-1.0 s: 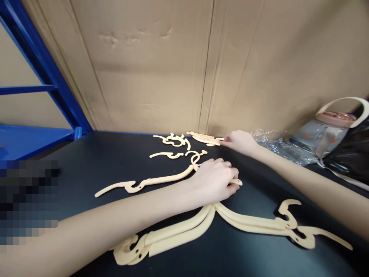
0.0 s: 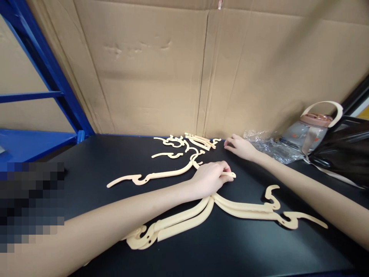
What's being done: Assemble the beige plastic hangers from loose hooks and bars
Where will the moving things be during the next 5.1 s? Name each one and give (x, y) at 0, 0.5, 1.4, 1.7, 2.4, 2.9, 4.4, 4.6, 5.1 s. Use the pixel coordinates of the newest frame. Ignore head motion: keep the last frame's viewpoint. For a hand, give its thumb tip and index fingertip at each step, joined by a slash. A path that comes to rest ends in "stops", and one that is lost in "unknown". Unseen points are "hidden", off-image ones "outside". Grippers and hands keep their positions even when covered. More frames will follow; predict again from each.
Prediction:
beige notched hanger end piece: (217, 142) (218, 143) (239, 147) (249, 159) (241, 165) (240, 169) (238, 163) (238, 168) (236, 170)
left hand: (233, 178)/(230, 178) (232, 179)/(229, 179) (230, 178)/(225, 176) (230, 178)/(225, 176) (227, 178)/(225, 174) stops
right hand: (226, 146)/(224, 146) (222, 143)/(221, 142) (243, 142)/(248, 142) (244, 145)/(244, 143) (236, 166)/(241, 166) (237, 169)/(236, 171) (233, 164)/(237, 171) (233, 170)/(245, 176) (234, 166)/(238, 174)

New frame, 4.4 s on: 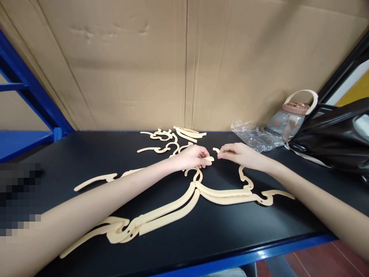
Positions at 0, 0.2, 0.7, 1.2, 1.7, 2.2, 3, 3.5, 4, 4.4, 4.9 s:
beige plastic hanger: (176, 155) (176, 155) (176, 156) (176, 156) (176, 156) (175, 155) (181, 144) (186, 170) (189, 174) (190, 175) (191, 178)
beige plastic hanger: (199, 190) (199, 190) (199, 190) (199, 190) (199, 190) (199, 190) (199, 190) (199, 190) (199, 190) (195, 185) (192, 182)
beige notched hanger end piece: (220, 152) (220, 156) (219, 159) (219, 159) (218, 159) (221, 164) (244, 152) (260, 184) (256, 186) (257, 192) (259, 193)
left hand: (212, 164)/(210, 161) (212, 164)/(209, 162) (212, 164)/(209, 162) (211, 164)/(208, 161) (212, 164)/(209, 162) (213, 166)/(212, 161) (207, 149)/(207, 136) unknown
right hand: (217, 154)/(222, 160) (217, 159)/(228, 164) (218, 156)/(223, 163) (219, 158)/(223, 161) (218, 158)/(224, 164) (217, 161)/(226, 169) (227, 156)/(248, 155) (247, 188)/(260, 198) (245, 188)/(253, 195) (256, 189)/(252, 188) (255, 199)/(256, 198)

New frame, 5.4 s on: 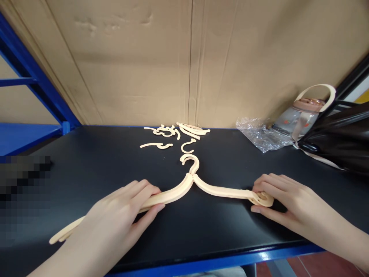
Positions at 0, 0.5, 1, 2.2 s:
beige plastic hanger: (191, 175) (195, 179) (192, 179) (197, 171)
beige plastic hanger: (192, 178) (196, 181) (194, 180) (197, 173)
beige notched hanger end piece: (263, 199) (270, 207) hidden hidden
left hand: (159, 201)/(159, 204) (168, 203)/(169, 207) (168, 198)/(178, 202) (167, 192)/(176, 190)
right hand: (252, 205)/(256, 198) (255, 209)/(260, 204) (233, 196)/(222, 186) (233, 190)/(235, 194)

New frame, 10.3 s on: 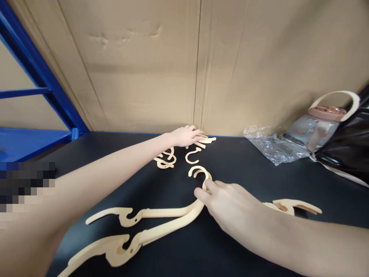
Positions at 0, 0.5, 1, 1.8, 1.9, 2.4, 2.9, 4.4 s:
beige plastic hanger: (203, 198) (218, 190) (211, 141) (187, 139) (187, 139) (188, 140) stops
beige plastic hanger: (202, 199) (216, 192) (211, 142) (187, 142) (187, 142) (188, 141) stops
beige plastic hanger: (202, 200) (213, 193) (209, 143) (187, 143) (187, 143) (188, 143) stops
bunch of beige hanger bars: (202, 140) (202, 156) (195, 169) stops
beige hanger hook: (191, 155) (186, 169) (178, 186) stops
left hand: (202, 138)/(203, 135) (198, 154)/(201, 150) unknown
right hand: (222, 203)/(205, 204) (233, 193)/(219, 200) (214, 140)/(209, 148) (187, 141)/(182, 137) (187, 142)/(182, 138) (190, 141)/(185, 140) (201, 143)/(201, 136) (218, 148)/(220, 152)

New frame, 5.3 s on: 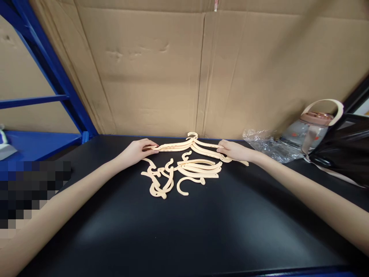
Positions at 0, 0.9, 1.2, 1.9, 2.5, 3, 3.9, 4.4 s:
left hand: (160, 150)/(158, 148) (162, 150)/(159, 148) (161, 152)/(159, 149) (162, 152)/(159, 149) (162, 153)/(159, 151) (161, 146)/(159, 150) (174, 150)/(171, 147) (174, 149)/(170, 150)
right hand: (217, 148)/(222, 153) (215, 148)/(217, 149) (214, 148)/(217, 152) (216, 144)/(215, 144) (211, 152)/(211, 152) stops

